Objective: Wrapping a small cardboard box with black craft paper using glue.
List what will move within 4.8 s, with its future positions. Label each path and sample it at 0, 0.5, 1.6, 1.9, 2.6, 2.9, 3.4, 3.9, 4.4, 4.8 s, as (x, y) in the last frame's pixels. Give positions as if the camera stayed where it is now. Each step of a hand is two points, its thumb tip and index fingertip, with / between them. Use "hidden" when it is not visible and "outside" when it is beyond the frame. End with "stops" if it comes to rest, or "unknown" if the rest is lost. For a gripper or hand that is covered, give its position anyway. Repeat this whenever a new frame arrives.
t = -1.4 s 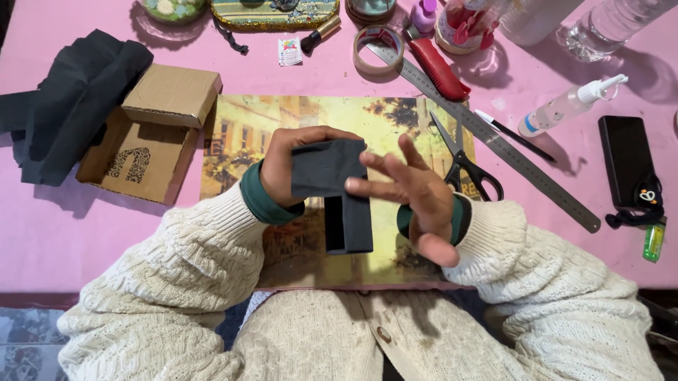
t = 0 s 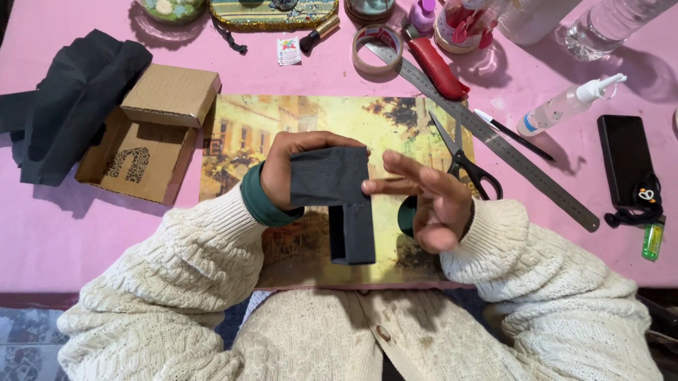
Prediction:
small cardboard box wrapped in black paper: (343, 201) (340, 201) (349, 186) (341, 164) (349, 146) (345, 148) (347, 159) (347, 155) (344, 150) (349, 147)
left hand: (353, 177)/(360, 151) (351, 170)/(359, 148) (332, 165)/(348, 132) (310, 154)/(332, 112) (260, 97)/(333, 77) (277, 137)/(332, 105) (326, 155)/(329, 86) (328, 163)/(329, 89) (127, 294)/(88, 315) (229, 177)/(223, 168)
right hand: (449, 247)/(426, 171) (457, 268)/(440, 192) (437, 196)/(409, 105) (348, 216)/(373, 118) (375, 157)/(377, 143) (361, 161)/(369, 166) (353, 171)/(354, 164) (349, 169)/(360, 186) (364, 168)/(365, 176) (371, 172)/(363, 174)

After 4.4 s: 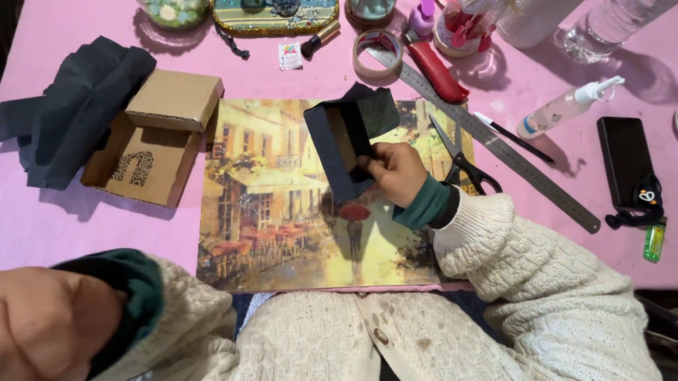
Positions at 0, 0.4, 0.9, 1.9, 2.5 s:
small cardboard box wrapped in black paper: (344, 146) (349, 144) (350, 152) (351, 171) (354, 143)
left hand: (124, 291)/(85, 312) (228, 173)/(221, 165) (289, 131)/(303, 88) (316, 198)/(317, 125) (323, 147)/(321, 92)
right hand: (364, 164)/(365, 173) (371, 168)/(363, 170) (358, 170)/(364, 182) (356, 198)/(356, 202) (359, 189)/(347, 193)

